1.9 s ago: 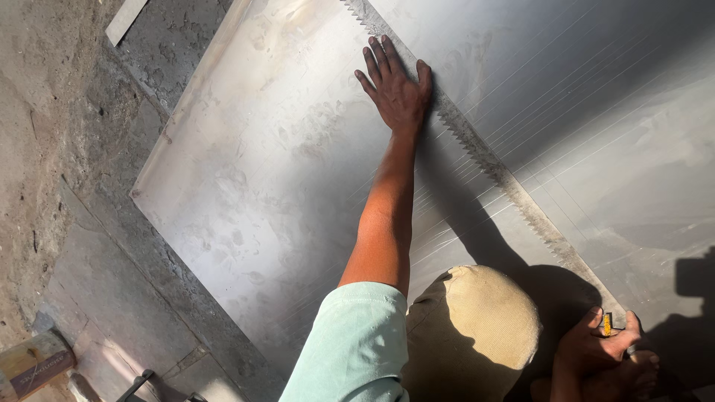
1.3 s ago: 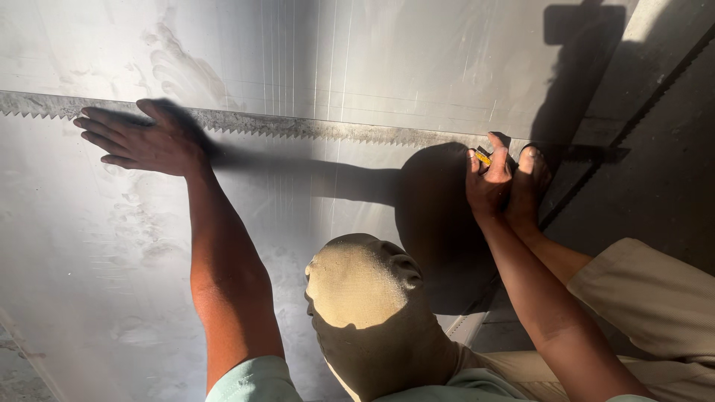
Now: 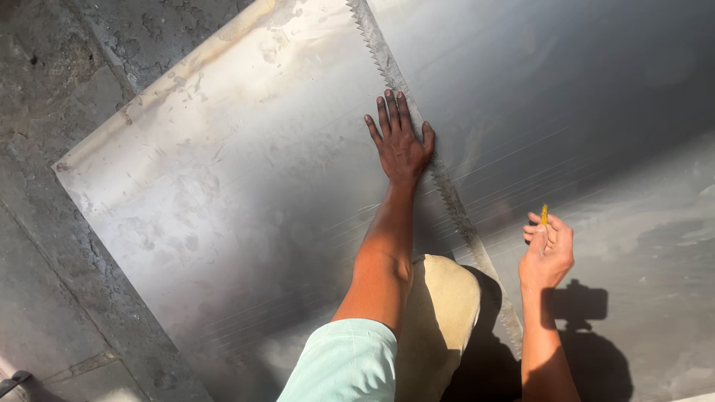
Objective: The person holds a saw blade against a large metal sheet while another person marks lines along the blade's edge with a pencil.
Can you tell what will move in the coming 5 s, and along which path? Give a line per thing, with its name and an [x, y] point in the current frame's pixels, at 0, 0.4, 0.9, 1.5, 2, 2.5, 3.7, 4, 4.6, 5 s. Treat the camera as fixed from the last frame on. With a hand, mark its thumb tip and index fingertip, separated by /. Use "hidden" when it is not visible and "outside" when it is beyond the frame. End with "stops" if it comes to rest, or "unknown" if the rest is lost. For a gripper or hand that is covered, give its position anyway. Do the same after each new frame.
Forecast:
long toothed saw blade: [444, 188] [414, 156] [412, 150] [438, 181] [441, 188] [444, 194] [481, 196] [481, 190] [476, 174] [477, 176]
small yellow marking tool: [544, 217] [424, 30] hidden hidden hidden outside [507, 342] [512, 345] [556, 351] [537, 348]
left hand: [425, 125]/[398, 94] [417, 138]/[394, 108] [417, 146]/[399, 118] [416, 127]/[402, 99] unknown
right hand: [542, 231]/[545, 218] [436, 41]/[433, 32] outside [497, 272]/[484, 246] [496, 250]/[480, 222] outside [505, 354]/[510, 351] [514, 355]/[515, 352] [544, 356]/[544, 354] [530, 337]/[555, 345]

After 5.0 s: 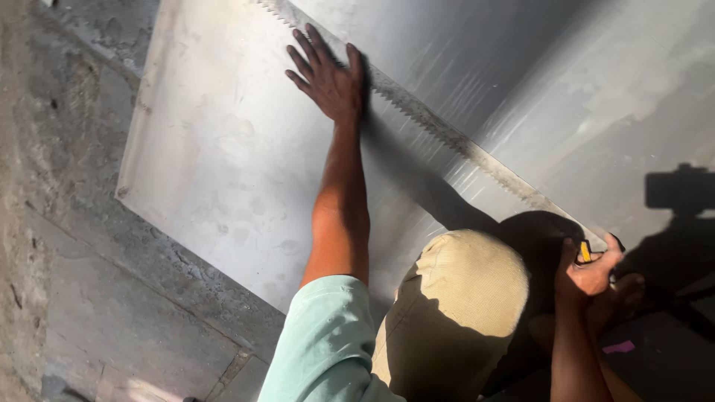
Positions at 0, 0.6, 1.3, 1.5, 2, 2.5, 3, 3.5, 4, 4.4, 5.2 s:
long toothed saw blade: [413, 108] [439, 118] [422, 115] [420, 114] [391, 91] [376, 79] [392, 96] [422, 79] [435, 79] [441, 79] [444, 73]
small yellow marking tool: [585, 251] [586, 270] [584, 260] [603, 213] outside outside hidden hidden hidden hidden [609, 239]
left hand: [351, 47]/[310, 27] [367, 35]/[329, 14] [354, 45]/[315, 26] [359, 52]/[318, 33] [368, 60]/[334, 38] [380, 73]/[354, 54] [382, 81]/[359, 62] [377, 37]/[350, 16] unknown
right hand: [570, 242]/[606, 239] [575, 259]/[609, 259] [568, 251]/[601, 249] [581, 210]/[598, 201] outside outside outside [563, 162]/[541, 146] [575, 154]/[542, 134] outside [598, 228]/[632, 221]

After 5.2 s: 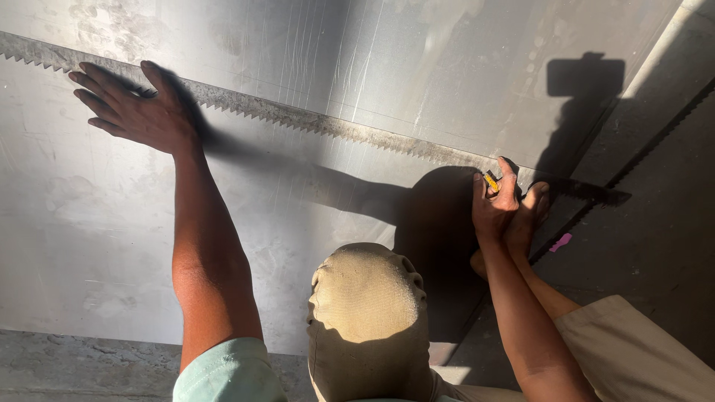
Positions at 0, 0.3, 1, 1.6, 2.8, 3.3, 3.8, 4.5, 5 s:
long toothed saw blade: [263, 108] [265, 112] [266, 110] [301, 119] [230, 127] [211, 127] [239, 146] [306, 124] [291, 115]
small yellow marking tool: [492, 182] [492, 185] [475, 144] [489, 194] [174, 40] [16, 55] hidden hidden hidden
left hand: [142, 61]/[83, 63] [147, 65]/[87, 66] [167, 71]/[101, 68] [176, 63]/[123, 57] [187, 104]/[136, 101] [219, 120]/[178, 117] [224, 132]/[189, 124] [234, 101]/[201, 100] [169, 87]/[130, 99]
right hand: [480, 176]/[501, 159] [479, 179]/[500, 164] [476, 163]/[477, 147] [477, 183]/[498, 174] [192, 34]/[172, 27] [37, 52]/[18, 44] [150, 93]/[121, 88] [340, 112]/[309, 110] [711, 220]/[683, 211]

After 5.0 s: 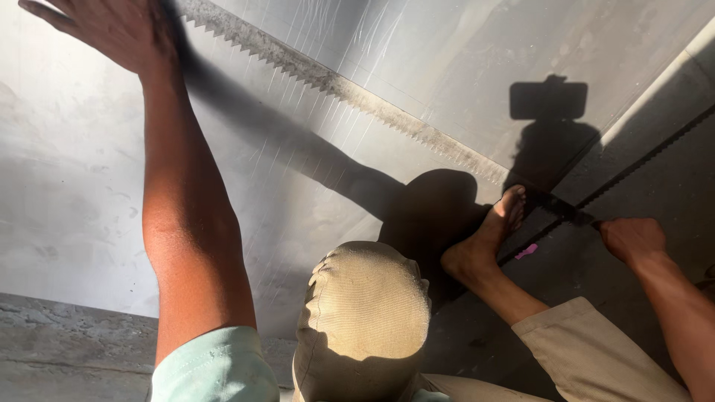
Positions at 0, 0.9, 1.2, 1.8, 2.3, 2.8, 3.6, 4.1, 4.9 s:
long toothed saw blade: [268, 49] [296, 90] [282, 80] [231, 74] [233, 73] [265, 78] [277, 78] [243, 72] [186, 68]
small yellow marking tool: hidden [468, 206] [467, 196] [459, 194] [459, 190] [469, 201] [467, 202] [456, 85] hidden
right hand: [608, 226]/[591, 216] [460, 197]/[485, 188] [457, 188]/[481, 180] [445, 193]/[464, 184] [446, 187]/[465, 178] [460, 195]/[478, 188] [456, 193]/[476, 186] [442, 108]/[446, 88] outside

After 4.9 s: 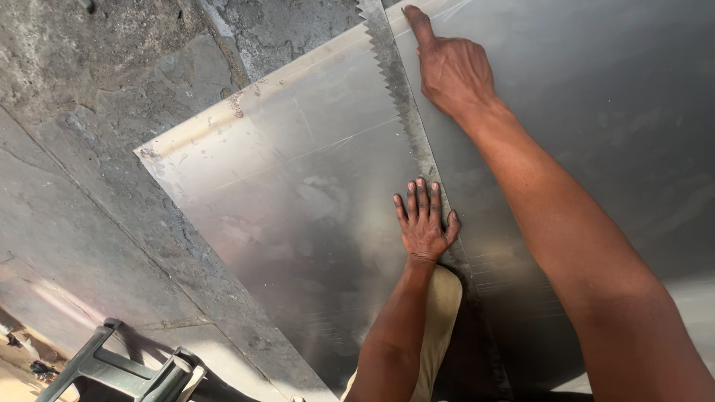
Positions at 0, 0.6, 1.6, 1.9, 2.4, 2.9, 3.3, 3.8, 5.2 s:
long toothed saw blade: [450, 223] [464, 261] [493, 220] [494, 222] [511, 306] [523, 309] [527, 310] [515, 289] [450, 257]
small yellow marking tool: hidden hidden hidden outside outside outside outside [536, 389] [454, 159]
left hand: [451, 212]/[434, 184] [456, 220]/[447, 191] [475, 148]/[453, 122] [488, 156]/[461, 121] [475, 189]/[455, 189] [508, 210]/[478, 168] [517, 216]/[489, 172] [505, 207]/[477, 173] [457, 265]/[438, 236]
right hand: [430, 56]/[417, 10] [476, 224]/[469, 191] outside/[569, 400] outside [537, 399]/outside [542, 396]/outside [541, 398]/outside [534, 383]/[551, 391] [463, 177]/[462, 163]

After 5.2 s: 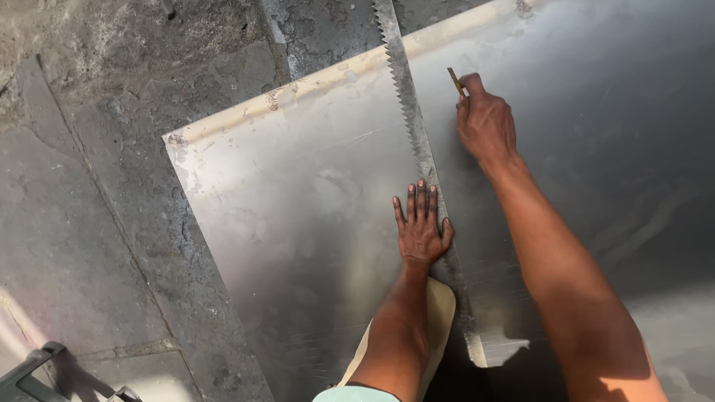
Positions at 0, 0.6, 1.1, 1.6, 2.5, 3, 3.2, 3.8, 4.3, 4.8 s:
long toothed saw blade: [440, 212] [445, 227] [478, 254] [488, 251] [511, 297] [516, 298] [516, 299] [518, 297] [503, 259] [469, 230]
small yellow marking tool: [457, 84] hidden hidden hidden outside outside outside outside outside [528, 212]
left hand: [446, 222]/[431, 189] [446, 224]/[436, 190] [467, 198]/[452, 167] [481, 175]/[464, 148] [510, 196]/[477, 156] [513, 199]/[488, 155] [515, 202]/[491, 157] [522, 204]/[500, 161] [503, 197]/[480, 161] [471, 190]/[452, 152]
right hand: [463, 102]/[463, 88] [460, 199]/[451, 170] [512, 304]/[500, 274] outside outside outside outside outside outside [530, 223]/[532, 212]

